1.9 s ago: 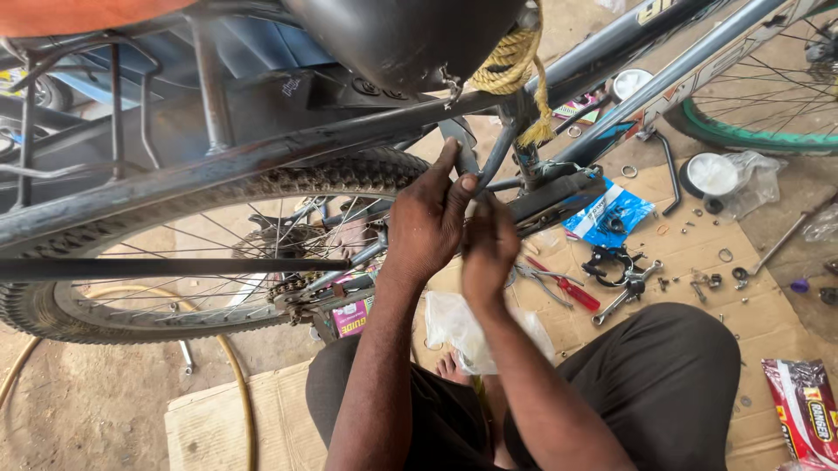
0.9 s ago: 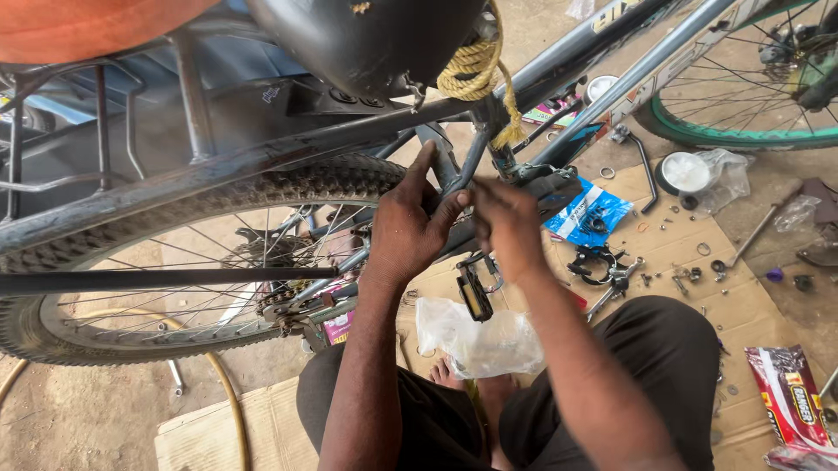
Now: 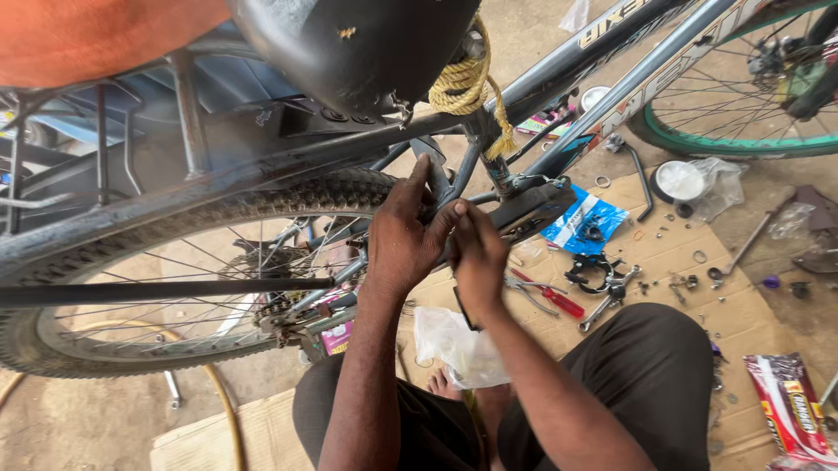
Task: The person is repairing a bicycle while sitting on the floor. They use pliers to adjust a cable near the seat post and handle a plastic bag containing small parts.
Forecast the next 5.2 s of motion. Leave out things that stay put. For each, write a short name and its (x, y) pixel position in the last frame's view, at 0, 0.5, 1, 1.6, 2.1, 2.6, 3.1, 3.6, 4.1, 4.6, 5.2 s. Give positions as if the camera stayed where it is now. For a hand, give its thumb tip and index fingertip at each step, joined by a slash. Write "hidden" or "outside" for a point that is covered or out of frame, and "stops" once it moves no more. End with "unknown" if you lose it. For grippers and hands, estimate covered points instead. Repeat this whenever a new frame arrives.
small silver spanner: hidden hidden (470, 204) hidden hidden (477, 198) hidden hidden hidden hidden (496, 168)
right hand: (462, 210)/(450, 204) (454, 197)/(446, 192) (478, 187)/(463, 187) (449, 214)/(435, 210) (441, 202)/(439, 199) (479, 177)/(459, 172) (457, 225)/(450, 216) (453, 172)/(451, 151) (430, 186)/(429, 161) (438, 176)/(440, 161) (496, 191)/(487, 183)

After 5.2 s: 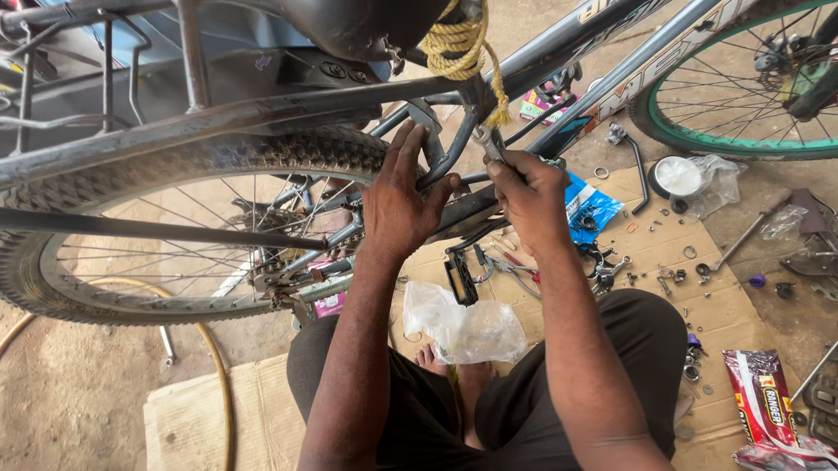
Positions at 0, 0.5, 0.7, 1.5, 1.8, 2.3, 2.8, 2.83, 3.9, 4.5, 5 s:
small silver spanner: (495, 148) (463, 163) (477, 155) hidden hidden hidden hidden hidden hidden (478, 171) (477, 170)
right hand: (493, 171)/(485, 162) (468, 163)/(460, 163) (488, 162)/(477, 159) (443, 182)/(439, 169) (460, 195)/(447, 187) (441, 188)/(433, 179) (479, 158)/(463, 159) (479, 155)/(463, 157) (449, 172)/(437, 173) (478, 149)/(465, 155) (460, 184)/(447, 174)

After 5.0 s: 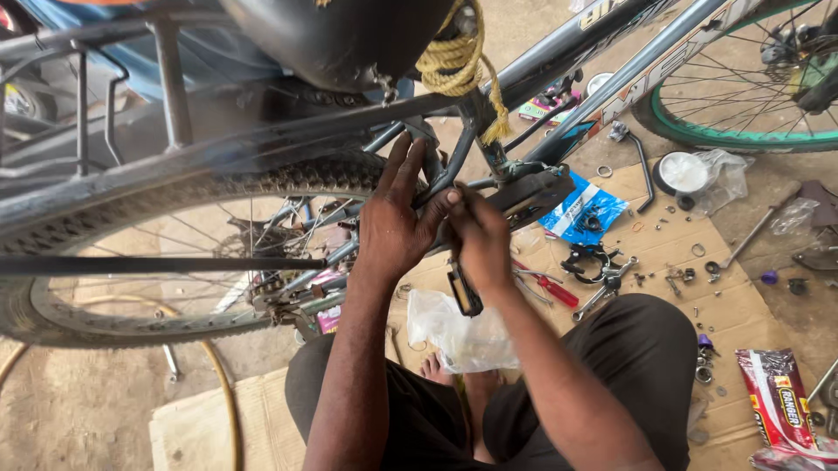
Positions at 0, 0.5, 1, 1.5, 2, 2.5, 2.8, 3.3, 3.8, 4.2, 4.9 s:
right hand: (457, 200)/(442, 190) (429, 195)/(424, 193) (477, 168)/(467, 181) (455, 195)/(441, 186) (481, 163)/(466, 173) (447, 200)/(437, 191) (472, 169)/(459, 176) (452, 197)/(443, 182) (483, 167)/(469, 172) (439, 201)/(429, 198) (473, 174)/(457, 173)

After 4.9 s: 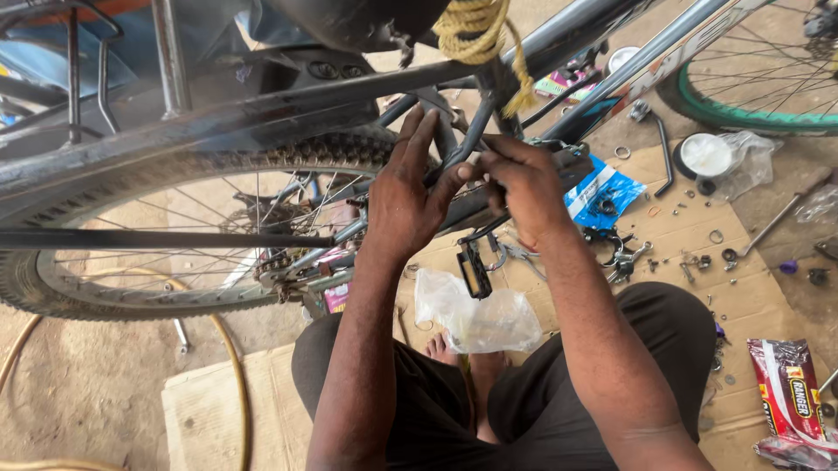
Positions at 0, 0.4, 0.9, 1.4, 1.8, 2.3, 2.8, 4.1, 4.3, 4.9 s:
small silver spanner: (484, 172) (480, 173) (481, 161) (481, 150) hidden hidden hidden hidden hidden hidden
right hand: (484, 160)/(467, 159) (488, 155)/(474, 161) (452, 166)/(441, 168) (486, 144)/(483, 159) (445, 192)/(439, 195) (468, 162)/(460, 164) (477, 164)/(464, 159) (471, 154)/(462, 158) (472, 162)/(463, 166) (474, 172)/(450, 182)

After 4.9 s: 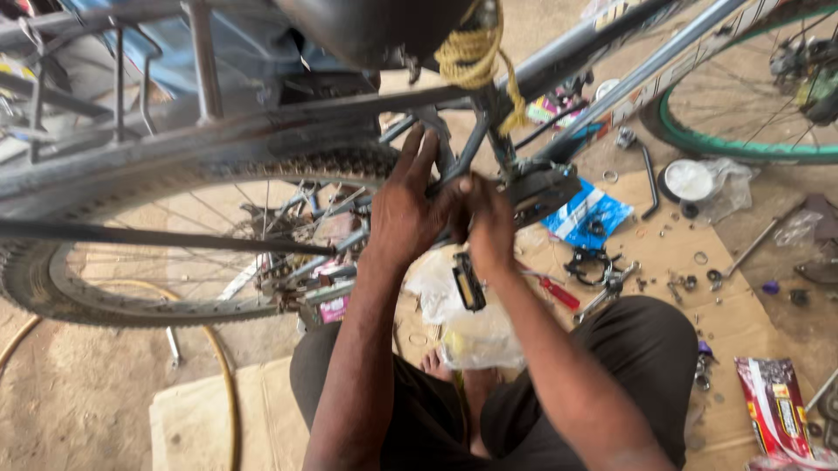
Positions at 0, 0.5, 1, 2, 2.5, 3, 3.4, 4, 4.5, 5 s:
small silver spanner: hidden (489, 168) hidden hidden (475, 162) (526, 161) (564, 160) (519, 257) (514, 267) (527, 268)
red-handled screwdriver: (554, 289) (554, 289) (554, 289) (554, 289) (554, 289) (554, 289) (554, 289) (541, 299) (537, 303) (510, 285)
left hand: (468, 180)/(428, 131) (471, 181)/(429, 130) (466, 174)/(424, 126) (464, 183)/(429, 132) (474, 176)/(429, 127) (476, 175)/(438, 141) (471, 172)/(430, 122) (475, 170)/(422, 117) (453, 168)/(419, 130) (431, 176)/(419, 159)
right hand: (475, 180)/(451, 189) (474, 151)/(454, 142) (457, 179)/(444, 184) (442, 186)/(441, 195) (473, 157)/(461, 157) (436, 195)/(446, 177) (555, 191)/(557, 176) (530, 260)/(532, 259) (529, 279)/(533, 272) (519, 261)/(528, 265)

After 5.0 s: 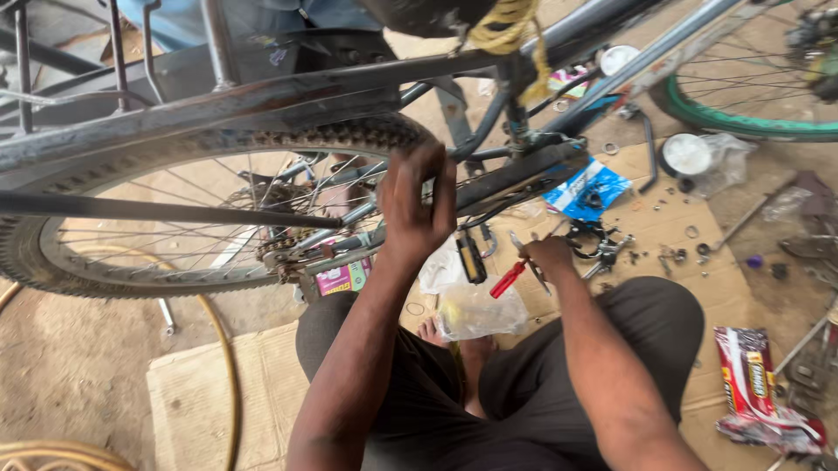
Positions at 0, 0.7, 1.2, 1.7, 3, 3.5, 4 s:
small silver spanner: (526, 256) (488, 206) (511, 209) (510, 230) (452, 117) (479, 122) (541, 148)
red-handled screwdriver: (512, 275) (389, 200) (216, 52) hidden (364, 17) (339, 20) (304, 24)
left hand: (448, 164)/(438, 146) (381, 227)/(376, 188) (243, 140)/(249, 120) unknown
right hand: (520, 249)/(527, 254) (478, 167)/(458, 191) (486, 185)/(483, 197) (486, 218)/(483, 228) (437, 107)/(442, 86) (467, 123)/(471, 113) (502, 135)/(509, 130)

